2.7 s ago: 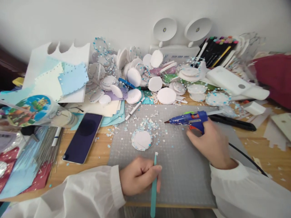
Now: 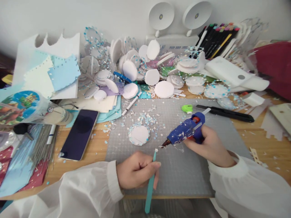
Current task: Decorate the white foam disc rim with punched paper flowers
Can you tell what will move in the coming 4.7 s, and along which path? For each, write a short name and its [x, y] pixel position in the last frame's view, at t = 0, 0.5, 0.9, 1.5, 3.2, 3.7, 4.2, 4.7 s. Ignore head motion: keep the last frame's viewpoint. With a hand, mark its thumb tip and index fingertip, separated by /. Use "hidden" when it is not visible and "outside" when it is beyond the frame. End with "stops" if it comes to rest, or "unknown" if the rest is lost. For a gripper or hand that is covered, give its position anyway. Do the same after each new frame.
blue hot glue gun: [189, 129] [186, 130] [186, 130] [190, 128] [233, 131] stops
teal tweezers: [151, 182] [151, 182] [151, 182] [150, 182] [151, 185] [151, 184] [155, 197] [175, 215]
small white paper flower: [156, 150] [156, 149] [156, 149] [155, 150] [157, 152] [157, 151] [148, 151] hidden
left hand: [161, 162]/[154, 192] [161, 162]/[154, 191] [161, 162]/[155, 191] [161, 162]/[154, 191] [163, 166]/[154, 190] [163, 166]/[155, 191] [157, 162]/[170, 195] [160, 159]/[150, 187]

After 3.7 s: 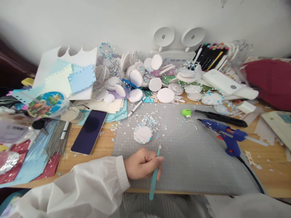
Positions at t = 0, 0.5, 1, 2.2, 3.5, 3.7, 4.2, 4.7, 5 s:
teal tweezers: [155, 174] [159, 182] [175, 194] [180, 154] [175, 155] [178, 148] [177, 133] [178, 138] [177, 138]
white foam disc with flower-trimmed ring: [143, 134] [143, 134] [143, 134] [144, 134] [143, 134] [145, 136] [151, 163] [149, 166] [147, 168]
small white paper flower: [160, 147] [152, 144] hidden [153, 139] [151, 138] [151, 140] [149, 136] [151, 137] [151, 138]
left hand: [166, 157]/[158, 181] [160, 153]/[171, 182] [163, 150]/[154, 174] [147, 143]/[146, 142] [147, 143]/[147, 142] [147, 143]/[147, 143] [144, 141]/[145, 143] [144, 138]/[147, 144] [144, 139]/[148, 143]

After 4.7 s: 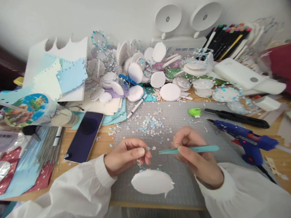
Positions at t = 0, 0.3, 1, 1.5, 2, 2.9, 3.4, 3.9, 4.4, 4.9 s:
teal tweezers: [189, 150] [188, 151] [188, 155] [189, 145] [188, 142] [189, 134] [180, 132] [180, 136] [188, 133] [183, 140]
white foam disc with flower-trimmed ring: [153, 181] [150, 184] [148, 194] [139, 178] [147, 156] [145, 156] [145, 158] [147, 161] [150, 162] [150, 162]
small white paper flower: [154, 148] [154, 150] [153, 156] hidden hidden hidden hidden hidden hidden hidden
left hand: [145, 151]/[149, 156] [145, 152]/[150, 155] [147, 161]/[153, 158] [140, 150]/[143, 144] [153, 171]/[153, 153] [153, 177]/[156, 142] [154, 180]/[151, 147] [156, 186]/[157, 149] [146, 160]/[154, 142] [149, 144]/[154, 144]
right hand: [179, 145]/[178, 144] [178, 146]/[176, 147] [178, 149]/[176, 152] [183, 139]/[179, 139] [178, 135]/[179, 138] [180, 127]/[180, 130] [168, 132]/[169, 132] [169, 134]/[173, 137] [176, 132]/[182, 135] [175, 139]/[181, 141]

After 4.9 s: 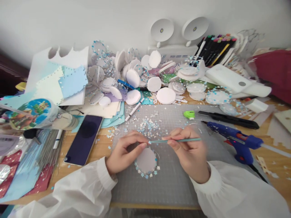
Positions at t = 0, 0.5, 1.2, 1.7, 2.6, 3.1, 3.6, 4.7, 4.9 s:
teal tweezers: [176, 140] [172, 142] [169, 140] [185, 158] [173, 138] [173, 142] [171, 148] [170, 141] [170, 137]
left hand: [146, 145]/[150, 145] [146, 147]/[147, 148] [147, 149]/[149, 150] [141, 145]/[145, 150] [127, 134]/[122, 159] [128, 135]/[120, 159] stops
right hand: [169, 140]/[174, 142] [166, 141]/[172, 142] [165, 138]/[170, 140] [167, 148]/[172, 155] [162, 139]/[166, 140] [162, 143]/[165, 145] [160, 148]/[162, 150] [159, 142]/[162, 144] [162, 137]/[165, 138]

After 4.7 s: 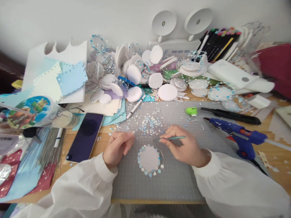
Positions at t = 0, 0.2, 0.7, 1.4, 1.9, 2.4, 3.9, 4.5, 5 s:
blue hot glue gun: [240, 133] [240, 133] [240, 133] [240, 133] [240, 133] [240, 133] [239, 131] [185, 128] [181, 129]
teal tweezers: [173, 138] [174, 133] [171, 136] [166, 139] [168, 138] [184, 131] [132, 166] [135, 170] [136, 169]
small blue paper flower: hidden hidden [153, 145] [146, 144] [148, 146] hidden [140, 137] [145, 141] [146, 143]
left hand: [133, 132]/[123, 156] [133, 132]/[123, 155] [148, 148]/[149, 146] [148, 149]/[147, 147] [149, 150]/[148, 152] [145, 144]/[147, 148] [140, 149]/[132, 155] [144, 156]/[132, 158] [144, 158]/[133, 159]
right hand: [162, 139]/[165, 141] [164, 134]/[168, 135] [168, 133]/[173, 137] [164, 138]/[168, 138] [164, 137]/[169, 138] [174, 131]/[180, 133] [221, 140]/[239, 144] [175, 135]/[183, 139] [176, 136]/[182, 140]

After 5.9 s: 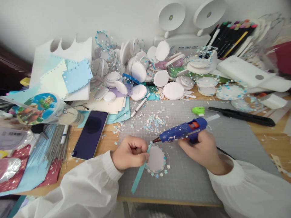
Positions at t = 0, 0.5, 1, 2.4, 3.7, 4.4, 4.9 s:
blue hot glue gun: [186, 131] [249, 137] [251, 138] stops
teal tweezers: [141, 169] [141, 167] [144, 163] [195, 138] [188, 141] [201, 127] [200, 130]
small blue paper flower: [151, 143] [150, 140] [147, 134] [170, 151] [168, 153] hidden hidden
left hand: [149, 156]/[139, 158] [150, 155]/[140, 158] [149, 146]/[146, 154] [163, 183]/[166, 148] [162, 180]/[164, 146] [162, 182]/[162, 144] [163, 182]/[163, 143]
right hand: [182, 136]/[188, 140] [231, 137]/[242, 141] [233, 174]/[237, 167] [186, 139]/[192, 139] [180, 142]/[185, 143] [191, 128]/[196, 126] [187, 129]/[189, 130]

